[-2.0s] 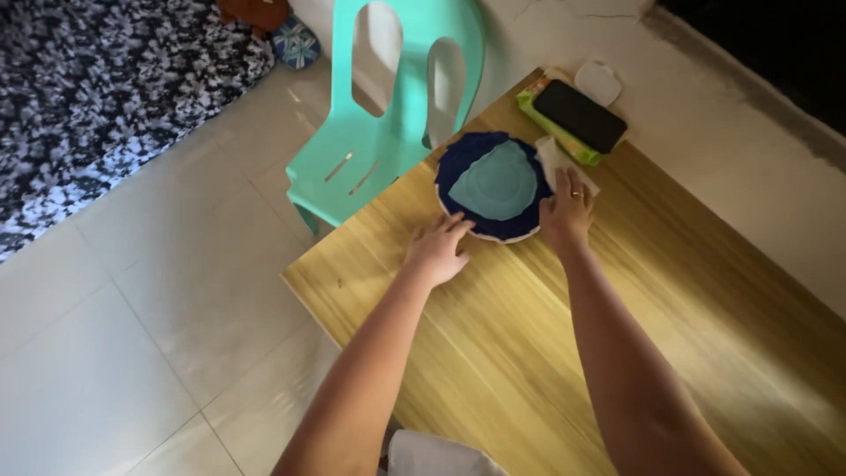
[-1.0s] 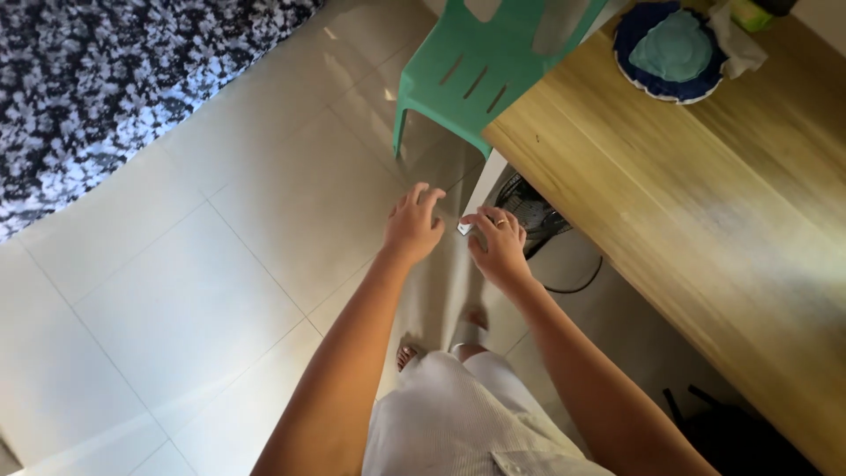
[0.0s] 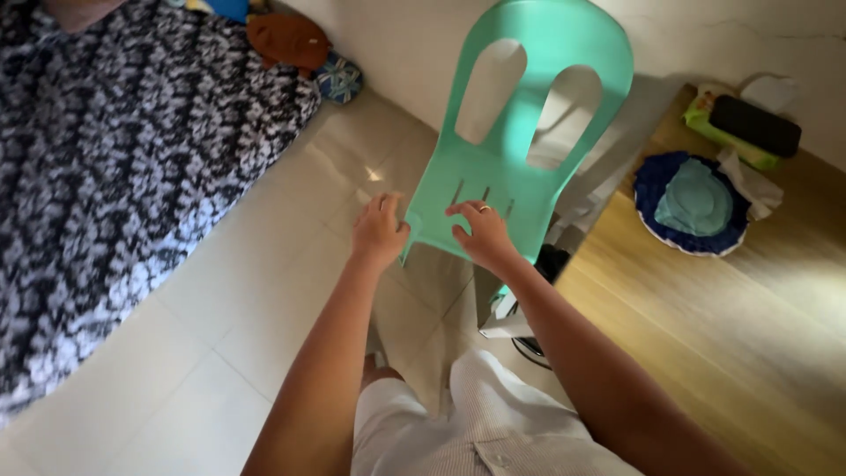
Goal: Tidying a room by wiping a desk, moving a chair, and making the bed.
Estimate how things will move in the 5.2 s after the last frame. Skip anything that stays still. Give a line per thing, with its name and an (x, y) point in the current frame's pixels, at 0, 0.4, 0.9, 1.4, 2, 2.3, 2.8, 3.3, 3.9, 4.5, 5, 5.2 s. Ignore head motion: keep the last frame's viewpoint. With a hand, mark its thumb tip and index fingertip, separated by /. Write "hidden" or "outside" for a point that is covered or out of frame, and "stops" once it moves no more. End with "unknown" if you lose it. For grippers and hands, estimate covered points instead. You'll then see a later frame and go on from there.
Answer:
mint green plastic chair: (509, 152) (509, 152) (509, 152) (509, 152) (514, 137) (504, 129) (528, 121) (555, 196) (591, 327) (622, 427) (622, 463) (609, 432)
left hand: (402, 223)/(398, 194) (407, 136)/(409, 108) (458, 93)/(458, 56) (492, 70)/(489, 29) (497, 34)/(487, 20) (497, 27)/(477, 27) (511, 15)/(498, 23) (601, 79)/(576, 108) (727, 269)/(722, 266) (722, 388)/(693, 329) (709, 408)/(670, 350) (693, 361)/(640, 306)
right hand: (456, 228)/(449, 212) (470, 169)/(472, 156) (535, 136)/(546, 128) (579, 84)/(584, 98) (591, 45)/(582, 64) (572, 44)/(563, 60) (511, 48)/(494, 68) (593, 165)/(548, 163) (658, 293)/(598, 295) outside outside outside/(687, 465)

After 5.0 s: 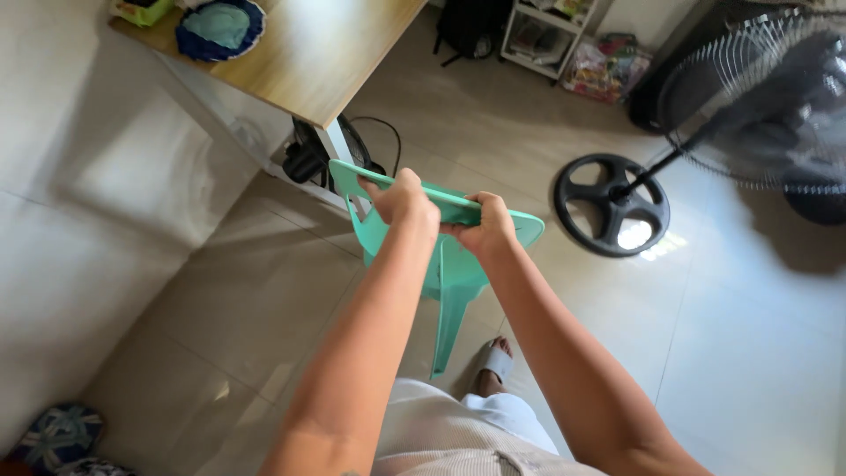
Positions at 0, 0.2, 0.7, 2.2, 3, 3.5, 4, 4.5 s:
mint green plastic chair: (447, 251) (424, 250) (453, 230) (558, 117) (532, 93) (541, 84) (535, 80) (456, 101)
left hand: (404, 177)/(357, 180) (369, 168)/(317, 183) (395, 173)/(347, 200) (542, 153)/(517, 156) (490, 147)/(468, 145) (470, 132)/(458, 126) (467, 139)/(461, 138) (389, 148)/(379, 142)
right hand: (470, 196)/(459, 197) (462, 198)/(447, 210) (495, 153)/(481, 176) (615, 109)/(616, 108) (562, 114)/(565, 107) (538, 96)/(539, 94) (536, 82)/(536, 83) (463, 88)/(465, 79)

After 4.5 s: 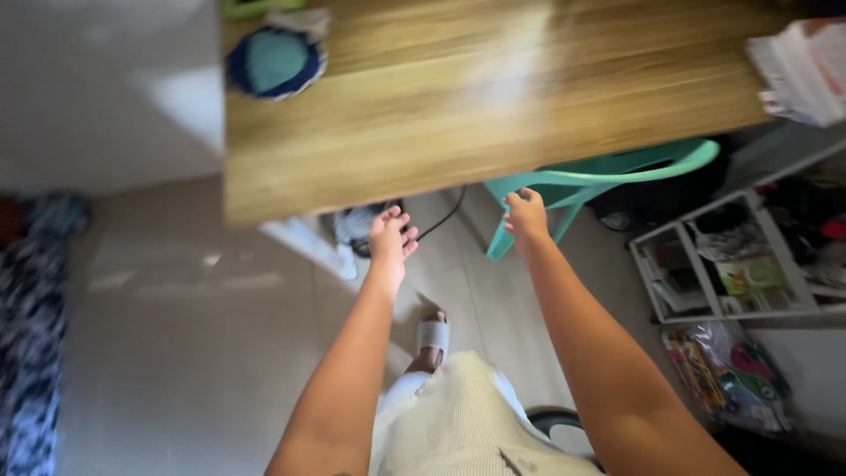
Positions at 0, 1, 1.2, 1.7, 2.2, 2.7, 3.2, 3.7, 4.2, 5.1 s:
left hand: (399, 222)/(397, 212) outside outside outside outside outside outside outside outside outside
right hand: (507, 199)/(521, 190) (89, 313)/(97, 303) (14, 346)/(21, 333) outside outside outside outside outside outside outside

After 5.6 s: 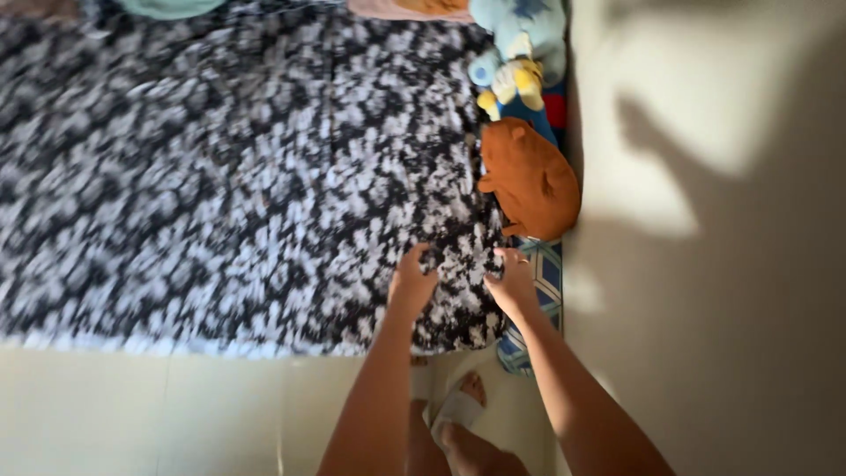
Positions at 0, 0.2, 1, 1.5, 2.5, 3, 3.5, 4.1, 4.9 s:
black and white patterned bedsheet: (251, 178) (251, 178) (251, 178) (251, 178) (251, 178) (251, 178) (203, 302) (252, 278) (294, 182)
left hand: (434, 269)/(424, 242) (387, 296)/(372, 267) (188, 394)/(174, 363) (6, 464)/outside (130, 372)/(128, 354) (214, 365)/(215, 346) (230, 356)/(234, 352) (274, 346)/(279, 339) (267, 373)/(276, 357)
right hand: (489, 274)/(500, 250) (462, 275)/(470, 247) (315, 351)/(320, 326) (196, 393)/(196, 367) (210, 357)/(217, 344) (270, 363)/(274, 340) (285, 389)/(287, 390) (366, 338)/(376, 345) (342, 383)/(353, 373)

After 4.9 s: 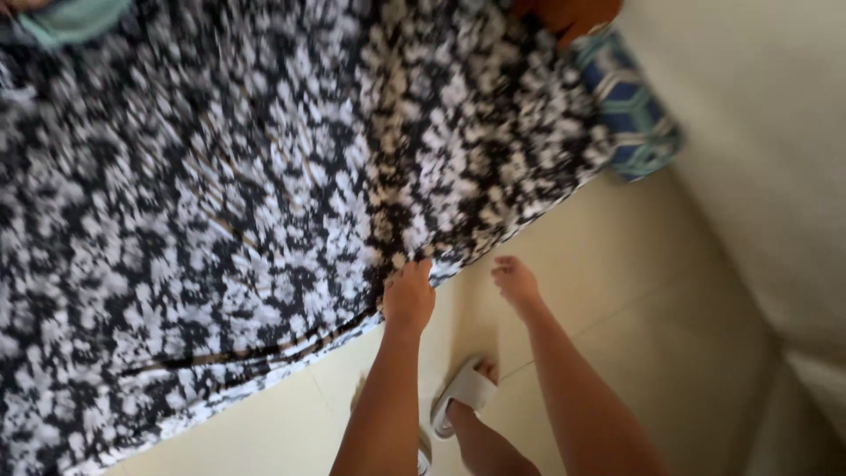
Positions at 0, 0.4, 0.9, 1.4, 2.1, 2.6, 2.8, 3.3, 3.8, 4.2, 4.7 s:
left hand: (427, 285)/(428, 265) (500, 247)/(499, 227) (541, 189)/(539, 172) (513, 187)/(511, 174) (525, 199)/(527, 193) (496, 191)/(494, 175) (476, 197)/(475, 179) (328, 353)/(305, 321) outside outside outside
right hand: (493, 272)/(495, 261) (575, 245)/(579, 236) (600, 203)/(602, 199) (573, 163)/(589, 150) (610, 186)/(620, 177) (555, 167)/(553, 158) (555, 164)/(548, 155) (446, 234)/(434, 223) (153, 460)/(132, 452) outside outside

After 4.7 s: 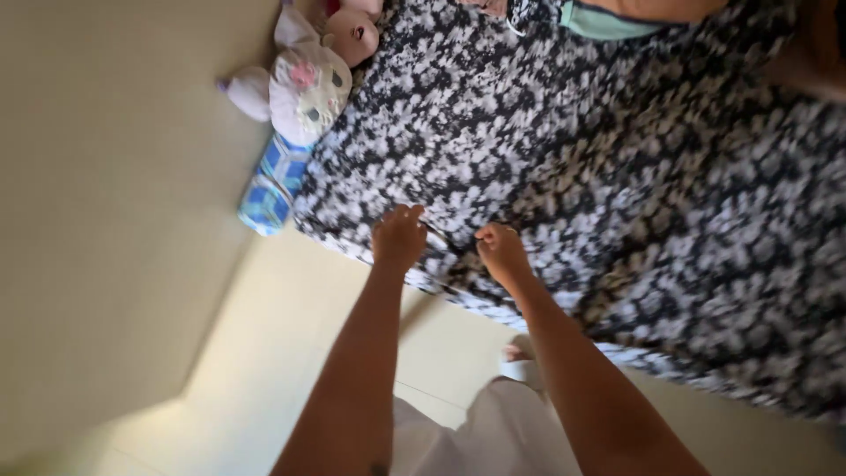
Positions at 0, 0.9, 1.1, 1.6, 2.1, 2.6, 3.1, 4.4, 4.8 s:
black and white patterned bedsheet: (582, 178) (582, 178) (582, 178) (478, 234) (471, 246) (493, 236) (557, 196) stops
left hand: (422, 227)/(420, 211) (372, 254)/(377, 246) (380, 253)/(385, 245) (378, 266)/(378, 267) (374, 268)/(371, 272) (382, 265)/(366, 256) (435, 255)/(438, 238) (645, 317)/(658, 298) (678, 291)/(686, 272)
right hand: (480, 243)/(480, 236) (414, 269)/(420, 260) (419, 274)/(426, 254) (421, 303)/(421, 304) (470, 309)/(467, 312) (466, 305)/(474, 303) (488, 329)/(497, 324) (771, 403)/(776, 385) (806, 384)/(805, 371)

